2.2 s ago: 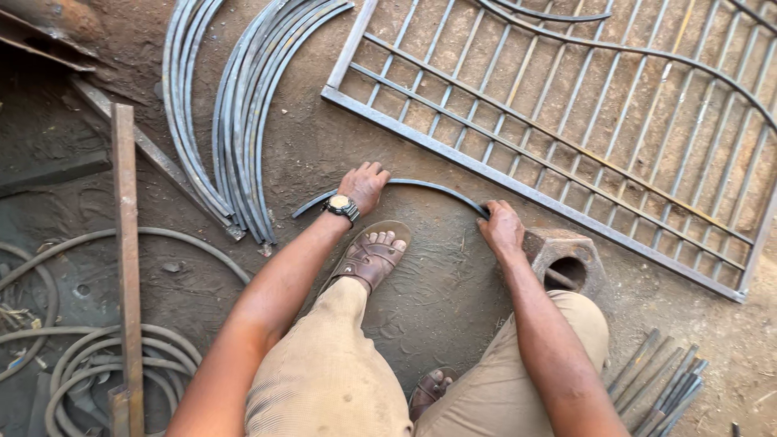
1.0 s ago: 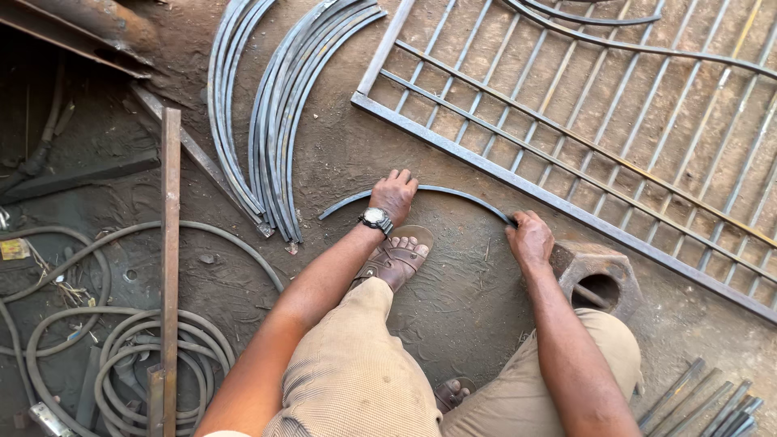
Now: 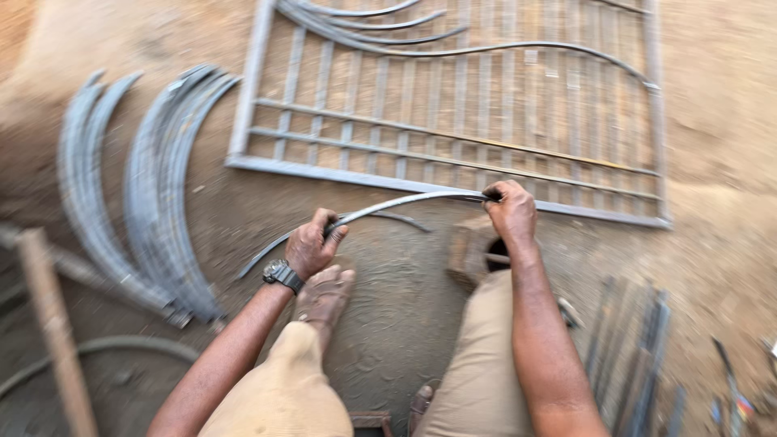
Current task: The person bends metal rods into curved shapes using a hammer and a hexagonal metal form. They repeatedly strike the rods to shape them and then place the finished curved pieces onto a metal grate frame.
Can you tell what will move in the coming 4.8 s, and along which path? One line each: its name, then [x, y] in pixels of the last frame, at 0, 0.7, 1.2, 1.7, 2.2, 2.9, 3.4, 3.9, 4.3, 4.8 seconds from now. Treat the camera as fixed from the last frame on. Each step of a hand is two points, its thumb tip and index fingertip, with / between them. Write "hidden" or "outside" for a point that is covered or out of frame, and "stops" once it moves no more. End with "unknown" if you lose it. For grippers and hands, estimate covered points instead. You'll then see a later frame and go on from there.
curved metal rod: [370, 210] [515, 235] [515, 244] [494, 242] [476, 233] [308, 204] [314, 208] [309, 208] [304, 212] [309, 215]
metal-handled hammer: [568, 313] [556, 316] [569, 306] [521, 269] [524, 318] hidden hidden hidden hidden hidden
left hand: [345, 228]/[334, 220] [467, 234]/[459, 228] [473, 242]/[461, 245] [467, 241]/[459, 241] [426, 241]/[418, 237] [258, 234]/[253, 229] [262, 239]/[256, 226] [239, 265]/[233, 256] [237, 267]/[230, 259] [236, 272]/[229, 263]
right hand: [484, 204]/[487, 194] [535, 330]/[552, 322] [542, 323]/[562, 311] [511, 298]/[535, 270] [531, 303]/[559, 278] [406, 206]/[402, 195] [409, 219]/[406, 206] [418, 218]/[413, 206] [416, 219]/[414, 206] [421, 222]/[421, 213]

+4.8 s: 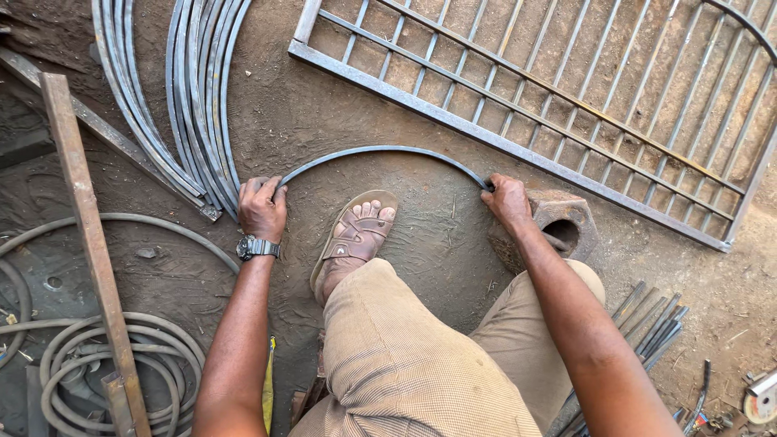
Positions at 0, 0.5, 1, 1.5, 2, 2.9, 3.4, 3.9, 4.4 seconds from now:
curved metal rod: [373, 148] [370, 149] [367, 148] [369, 146] [367, 149] [356, 120] [111, 80] [75, 64] hidden
left hand: [283, 188]/[278, 177] [282, 190]/[277, 180] [279, 193]/[274, 183] [281, 196]/[271, 184] [284, 187]/[272, 169] [258, 174]/[255, 175] [162, 166]/[156, 169] [123, 120]/[139, 103] outside
right hand: [484, 194]/[488, 183] [480, 196]/[488, 186] [480, 189]/[488, 177] [482, 190]/[490, 177] [501, 186]/[496, 166] [486, 160]/[491, 145] [462, 182]/[486, 140] [457, 185]/[477, 144] [457, 188]/[476, 148]

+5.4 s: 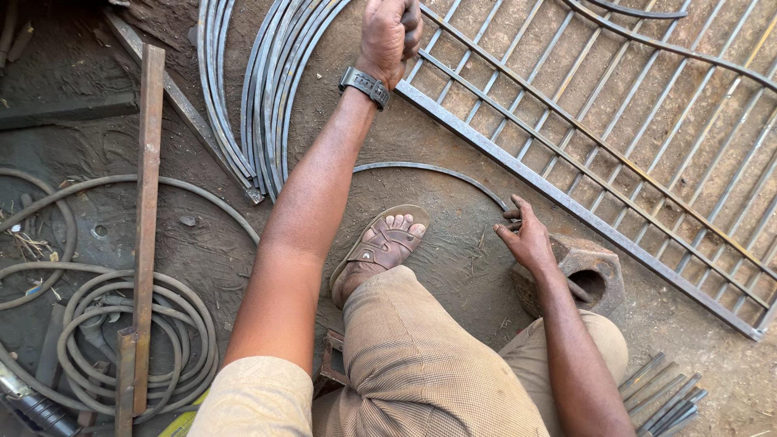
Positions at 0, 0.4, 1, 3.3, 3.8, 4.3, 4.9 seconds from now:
straight thin metal rod: hidden hidden hidden [600, 404] [588, 399] [611, 401] outside
left hand: outside/[402, 21] outside/[406, 20] outside/[321, 12] unknown
right hand: [495, 230]/[516, 196] [495, 228]/[516, 195] [496, 226]/[519, 194] [535, 419]/[556, 436] [534, 433]/outside [570, 424]/[561, 416] outside

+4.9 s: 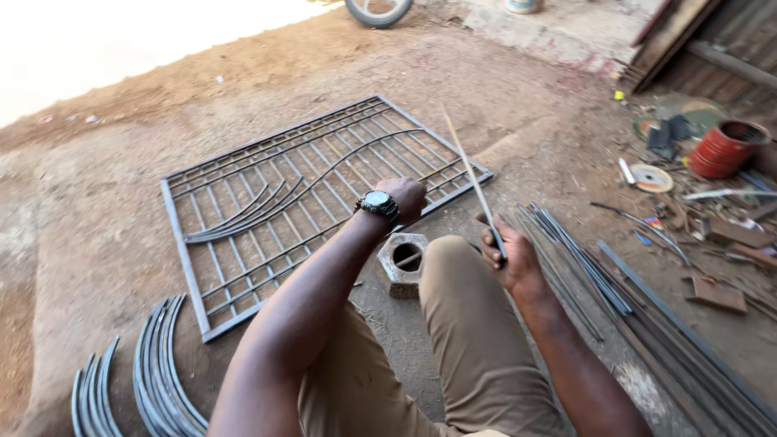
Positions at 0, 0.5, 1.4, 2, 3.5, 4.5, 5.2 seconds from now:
metal-handled hammer: [461, 313] [461, 313] [450, 314] [450, 317] [476, 234] [429, 292] [424, 306]
straight thin metal rod: [475, 185] [441, 211] [395, 265] [392, 263] [393, 270] [399, 249] [399, 248]
left hand: [425, 208]/[414, 207] [429, 241]/[424, 253] [388, 269]/[400, 275] [391, 268]/[399, 269] [383, 327]/[391, 348] [398, 265]/[406, 267] [395, 251]/[406, 254]
right hand: [501, 221]/[482, 223] [462, 232]/[448, 240] [458, 322]/[473, 317] [473, 346]/[485, 333] [456, 267]/[456, 269] [439, 326]/[451, 329] [425, 332]/[435, 343]

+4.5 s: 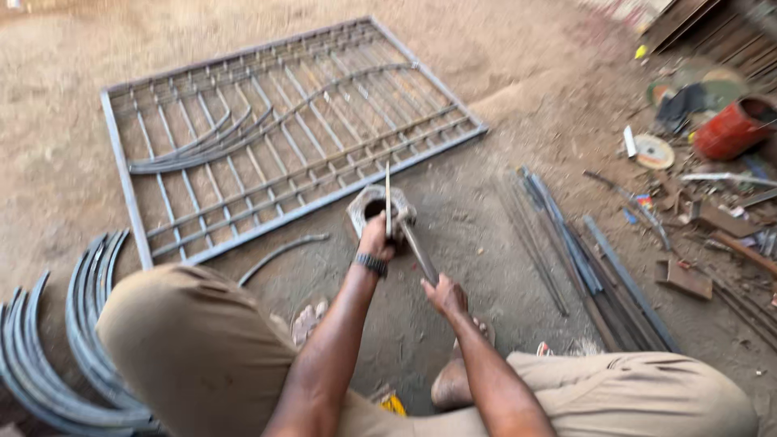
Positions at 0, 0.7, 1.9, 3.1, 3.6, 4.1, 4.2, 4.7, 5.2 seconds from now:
metal-handled hammer: [416, 246] [409, 261] [431, 218] [426, 251] [427, 255] [426, 257] [425, 257] [426, 251] [441, 232]
straight thin metal rod: [388, 198] [387, 196] [388, 204] [405, 188] [405, 183] [403, 185] [403, 186] [402, 207] [402, 189]
left hand: [386, 215]/[394, 218] [383, 199]/[395, 204] [374, 260]/[377, 274] [402, 198]/[410, 202] [398, 187]/[410, 193] [397, 193]/[411, 194] [398, 193]/[411, 194] [402, 249]/[405, 251] [389, 247]/[383, 259]
right hand: [422, 283]/[435, 286] [407, 287]/[417, 299] [430, 257]/[436, 265] [423, 282]/[436, 291] [424, 282]/[434, 292] [422, 283]/[433, 292] [422, 283]/[432, 292] [422, 282]/[428, 292] [434, 258]/[436, 262]

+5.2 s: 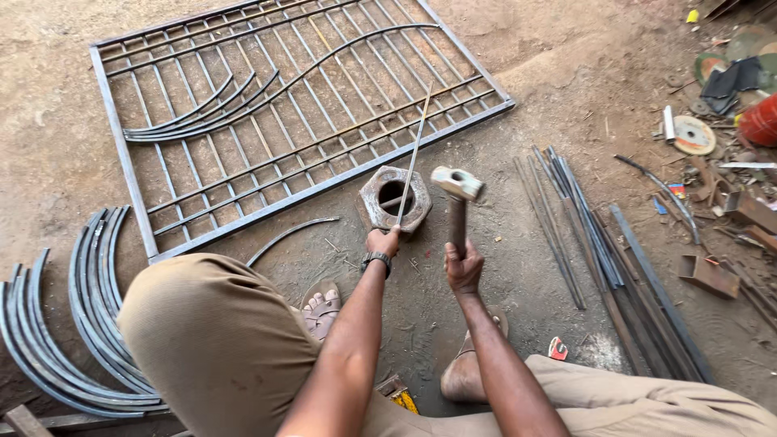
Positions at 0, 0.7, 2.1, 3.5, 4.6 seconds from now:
metal-handled hammer: [458, 216] [438, 234] [432, 223] [425, 200] [442, 226]
straight thin metal rod: [413, 161] [413, 164] [395, 170] [393, 183] [409, 180]
left hand: [397, 224]/[389, 235] [399, 228]/[396, 235] [387, 224]/[394, 238] [384, 249]/[388, 270] [389, 234]/[384, 243]
right hand: [447, 242]/[448, 245] [439, 261]/[449, 278] [431, 252]/[438, 267] [426, 234]/[433, 240] [440, 254]/[444, 272]

